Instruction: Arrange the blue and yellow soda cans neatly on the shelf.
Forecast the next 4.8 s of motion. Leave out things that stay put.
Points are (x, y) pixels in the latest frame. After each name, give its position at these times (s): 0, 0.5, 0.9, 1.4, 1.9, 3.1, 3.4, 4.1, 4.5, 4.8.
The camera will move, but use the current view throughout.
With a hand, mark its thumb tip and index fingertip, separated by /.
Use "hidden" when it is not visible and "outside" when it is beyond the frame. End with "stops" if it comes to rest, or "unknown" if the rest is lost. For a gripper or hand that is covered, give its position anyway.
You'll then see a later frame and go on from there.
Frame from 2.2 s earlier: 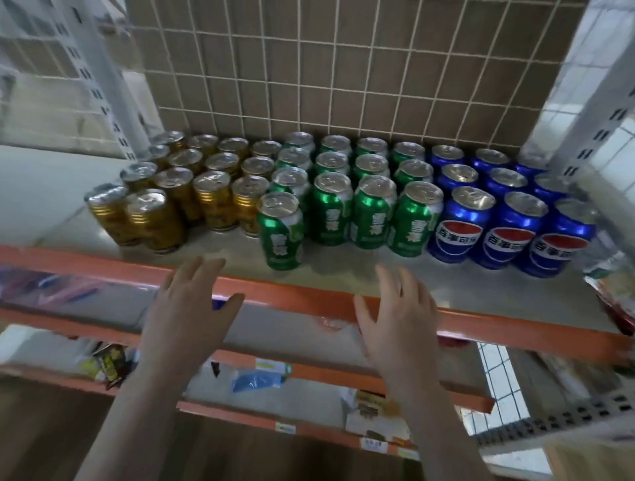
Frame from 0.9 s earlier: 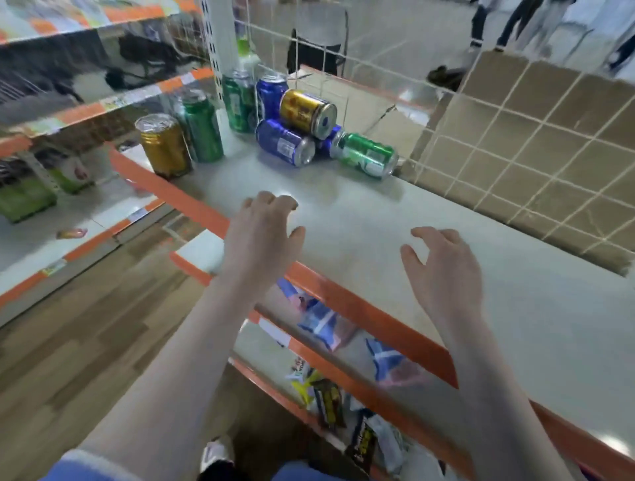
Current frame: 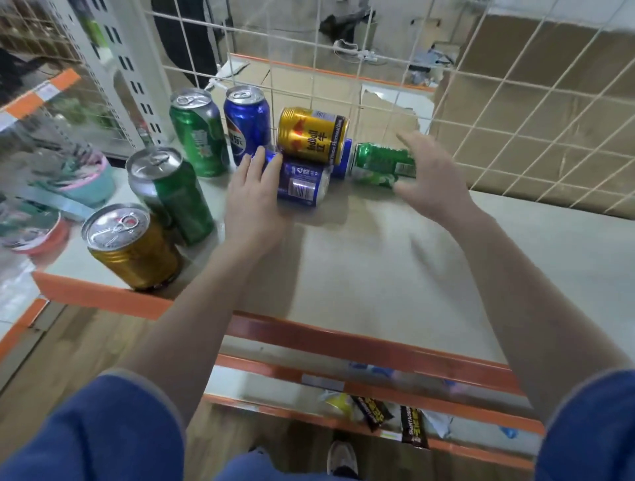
gold Red Bull can: (312, 136) (314, 134) (388, 161) (437, 214) (498, 246) outside outside outside outside outside
blue Pepsi can: (296, 181) (295, 180) (298, 181) (313, 188) (364, 204) outside outside outside outside outside
left hand: (292, 207)/(273, 147) (281, 208)/(264, 146) (272, 193)/(275, 145) (310, 213)/(292, 162) (379, 213)/(387, 156) outside outside outside outside outside
right hand: (400, 183)/(400, 135) (322, 160)/(324, 113) (388, 162)/(401, 125) (432, 212)/(437, 173) (490, 238)/(512, 193) outside outside outside outside outside

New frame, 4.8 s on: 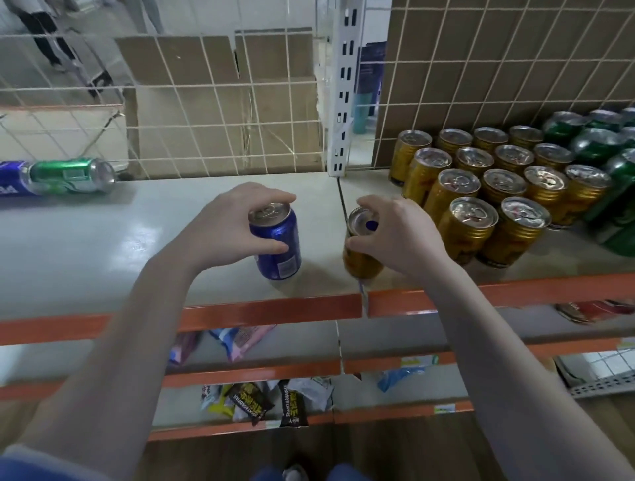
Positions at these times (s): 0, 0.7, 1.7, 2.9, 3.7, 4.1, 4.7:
gold Red Bull can: (363, 245) (370, 232) (372, 229) (509, 174) (578, 215) (549, 227) (551, 230)
blue Pepsi can: (276, 241) (274, 242) (272, 241) (348, 229) (537, 278) (535, 291) (542, 298)
left hand: (282, 244)/(294, 195) (284, 245)/(293, 194) (283, 244)/(292, 192) (359, 232)/(379, 172) (537, 277)/(570, 210) (540, 289)/(568, 225) (554, 301)/(573, 234)
right hand: (346, 237)/(359, 197) (357, 261)/(369, 214) (341, 219)/(358, 198) (532, 168)/(510, 119) (606, 218)/(571, 175) (567, 223)/(538, 184) (586, 238)/(575, 208)

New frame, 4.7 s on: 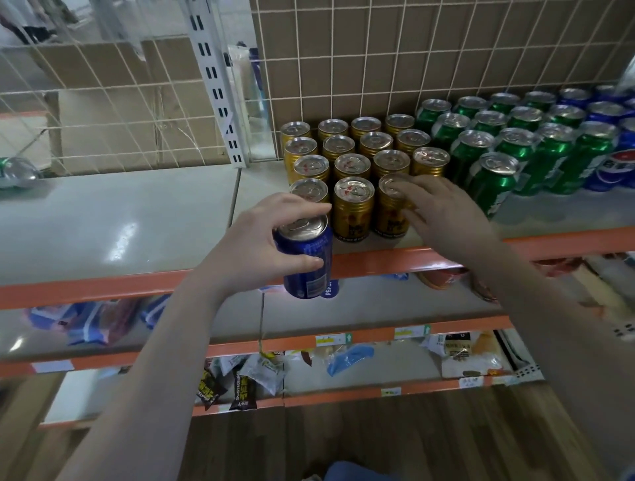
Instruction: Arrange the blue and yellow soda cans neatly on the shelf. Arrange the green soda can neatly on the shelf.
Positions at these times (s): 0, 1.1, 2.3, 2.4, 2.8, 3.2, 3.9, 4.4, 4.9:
blue Pepsi can: (305, 256) outside (624, 184) (621, 186) (614, 189) stops
left hand: (317, 259)/(329, 201) outside outside outside outside outside outside outside (610, 237)/(581, 206)
right hand: (407, 211)/(398, 184) outside outside outside outside outside outside outside outside

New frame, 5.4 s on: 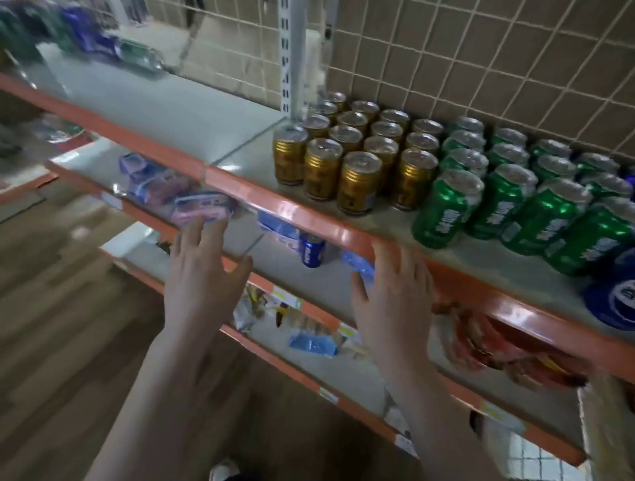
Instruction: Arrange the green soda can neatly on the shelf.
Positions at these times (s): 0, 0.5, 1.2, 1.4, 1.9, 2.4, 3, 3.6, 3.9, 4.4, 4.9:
green Sprite can: hidden (10, 34) (10, 34) (10, 34) (13, 36) (16, 39) (29, 38) (47, 41) (46, 40) (40, 38) (38, 31)
green Sprite can: (139, 56) (139, 56) (139, 56) (139, 56) (139, 56) (137, 54) (138, 58) (120, 52) (95, 51) (84, 56) (76, 52)
left hand: (245, 259)/(225, 220) (77, 161)/(62, 130) (55, 62)/(46, 41) (49, 51)/(46, 31) (14, 21)/(12, 1) (5, 26)/(15, 13) (28, 29)/(38, 12) (46, 35)/(56, 16) (46, 36)/(55, 17) (43, 35)/(48, 13) (43, 25)/(48, 2)
right hand: (357, 277)/(378, 250) (172, 169)/(191, 153) (127, 82)/(139, 67) (121, 72)/(136, 58) (111, 58)/(123, 43) (141, 67)/(146, 45) (141, 71)/(148, 49) (114, 60)/(131, 46) (89, 49)/(108, 37) (75, 47)/(95, 35) (70, 40)/(92, 26)

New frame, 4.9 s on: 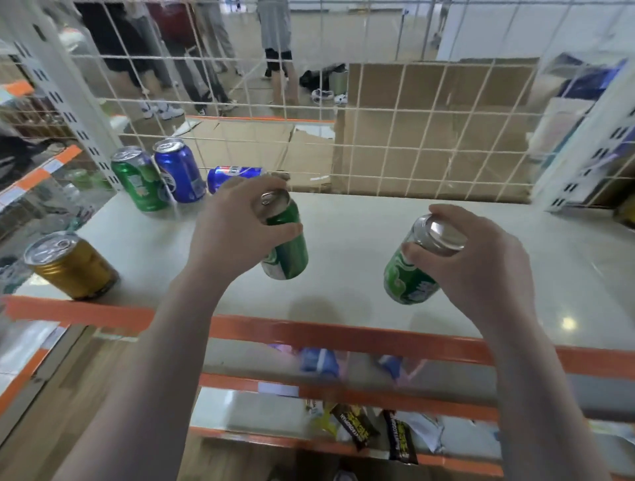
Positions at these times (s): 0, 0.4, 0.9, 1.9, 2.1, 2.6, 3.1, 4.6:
green Sprite can: (282, 235) (390, 292) outside outside outside outside outside outside
green Sprite can: (420, 261) (584, 387) outside outside outside outside outside outside
left hand: (299, 224)/(288, 182) (421, 288)/(414, 235) outside outside outside outside outside outside
right hand: (405, 245)/(424, 206) (574, 361)/(608, 311) outside outside outside outside outside outside

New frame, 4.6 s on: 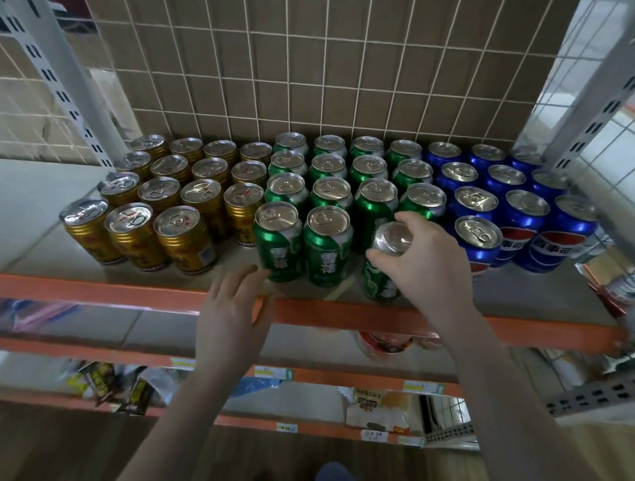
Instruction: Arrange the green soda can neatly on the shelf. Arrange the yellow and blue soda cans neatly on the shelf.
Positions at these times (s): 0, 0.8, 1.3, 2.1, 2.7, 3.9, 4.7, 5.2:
green Sprite can: (388, 261) (390, 256) (410, 249) (387, 266) (380, 260) (364, 259) hidden hidden
left hand: (269, 293)/(262, 274) (273, 306)/(271, 288) (281, 299)/(276, 296) (279, 301)/(278, 298) (279, 303)/(278, 298) (242, 310)/(224, 294) outside outside
right hand: (368, 248)/(396, 206) (360, 284)/(406, 256) (397, 279)/(432, 242) (385, 270)/(374, 215) (375, 248)/(383, 228) (355, 250)/(364, 215) outside outside

